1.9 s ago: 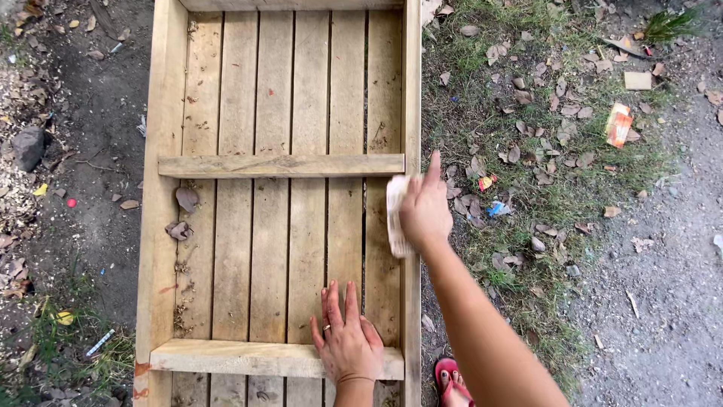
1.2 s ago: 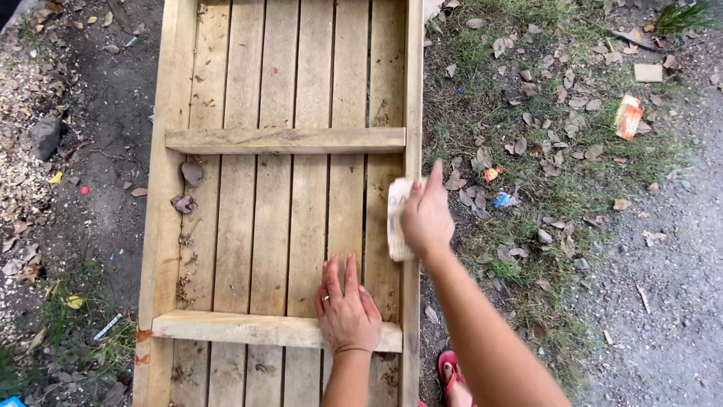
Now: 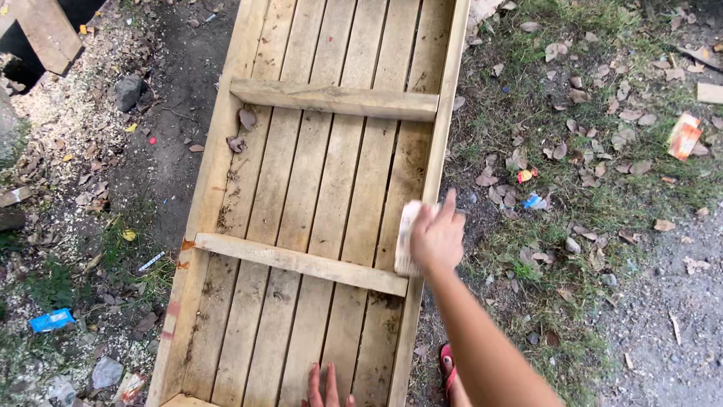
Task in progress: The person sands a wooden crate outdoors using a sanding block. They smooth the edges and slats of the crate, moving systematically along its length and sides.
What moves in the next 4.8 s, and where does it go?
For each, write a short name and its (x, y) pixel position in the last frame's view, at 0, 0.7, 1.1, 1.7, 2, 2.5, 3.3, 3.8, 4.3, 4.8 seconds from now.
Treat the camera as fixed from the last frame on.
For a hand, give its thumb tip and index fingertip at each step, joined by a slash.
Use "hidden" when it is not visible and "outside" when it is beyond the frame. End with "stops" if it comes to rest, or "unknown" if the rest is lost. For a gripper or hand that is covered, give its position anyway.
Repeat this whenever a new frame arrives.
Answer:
folded printed sandpaper: (411, 237) (399, 369) (397, 360) (407, 330) outside outside (412, 321) (417, 274) (421, 246) (420, 256)
left hand: (355, 374)/(331, 338) (358, 368)/(351, 333) (353, 371)/(343, 336) (353, 373)/(345, 335) (354, 374)/(345, 338) (355, 375)/(346, 339) (354, 376)/(344, 339) (350, 385)/(341, 344) (349, 398)/(341, 355) (351, 406)/(347, 360)
right hand: (423, 204)/(455, 186) (416, 333)/(446, 309) (414, 325)/(448, 294) (423, 302)/(462, 278) (413, 372)/(449, 343) (408, 380)/(447, 350) (425, 291)/(458, 267) (429, 249)/(460, 232) (433, 217)/(461, 200) (432, 230)/(455, 216)

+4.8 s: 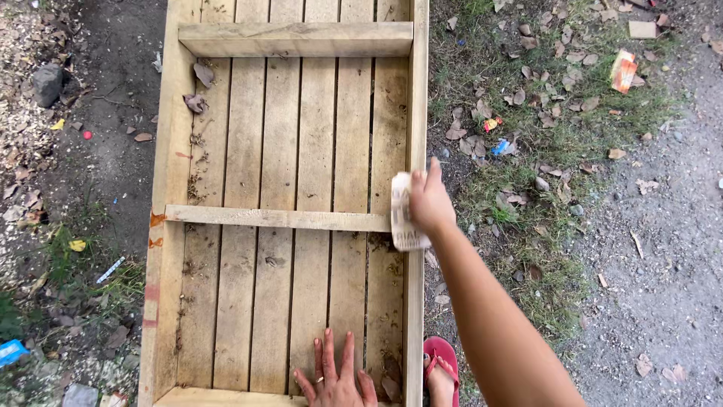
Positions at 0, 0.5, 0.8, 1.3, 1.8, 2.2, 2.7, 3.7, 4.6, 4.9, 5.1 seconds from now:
folded printed sandpaper: (407, 211) (399, 211) (396, 309) (403, 115) (402, 313) outside outside outside outside (407, 380) outside
left hand: (359, 374)/(347, 331) (356, 206)/(333, 173) (366, 231)/(345, 193) (369, 228)/(357, 195) (330, 301)/(293, 269) outside outside outside outside outside outside
right hand: (416, 181)/(436, 167) (411, 166)/(435, 149) (408, 244)/(434, 216) (417, 62)/(451, 48) (417, 277)/(441, 253) outside/(445, 386) outside/(449, 385) outside/(455, 383) outside/(444, 384) (422, 360)/(444, 333) outside/(442, 376)

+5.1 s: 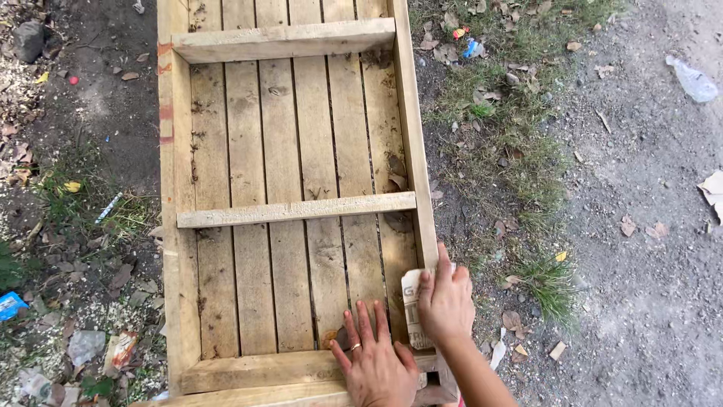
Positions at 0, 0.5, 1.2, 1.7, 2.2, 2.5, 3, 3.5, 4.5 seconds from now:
folded printed sandpaper: (417, 308) (419, 258) (404, 190) (404, 211) (409, 230) (409, 201) (437, 272) (431, 389) (383, 365)
left hand: (397, 350)/(372, 300) (396, 352)/(369, 302) (393, 359)/(362, 303) (392, 355)/(361, 301) (391, 356)/(362, 302) (390, 353)/(363, 300) (389, 339)/(372, 287) (393, 332)/(376, 284) (323, 405)/(283, 397)
right hand: (425, 259)/(445, 231) (424, 206)/(438, 181) (417, 164)/(430, 147) (415, 180)/(425, 167) (414, 182)/(417, 171) (416, 165)/(415, 156) (452, 237)/(446, 225) (439, 335)/(448, 308) (374, 326)/(370, 283)

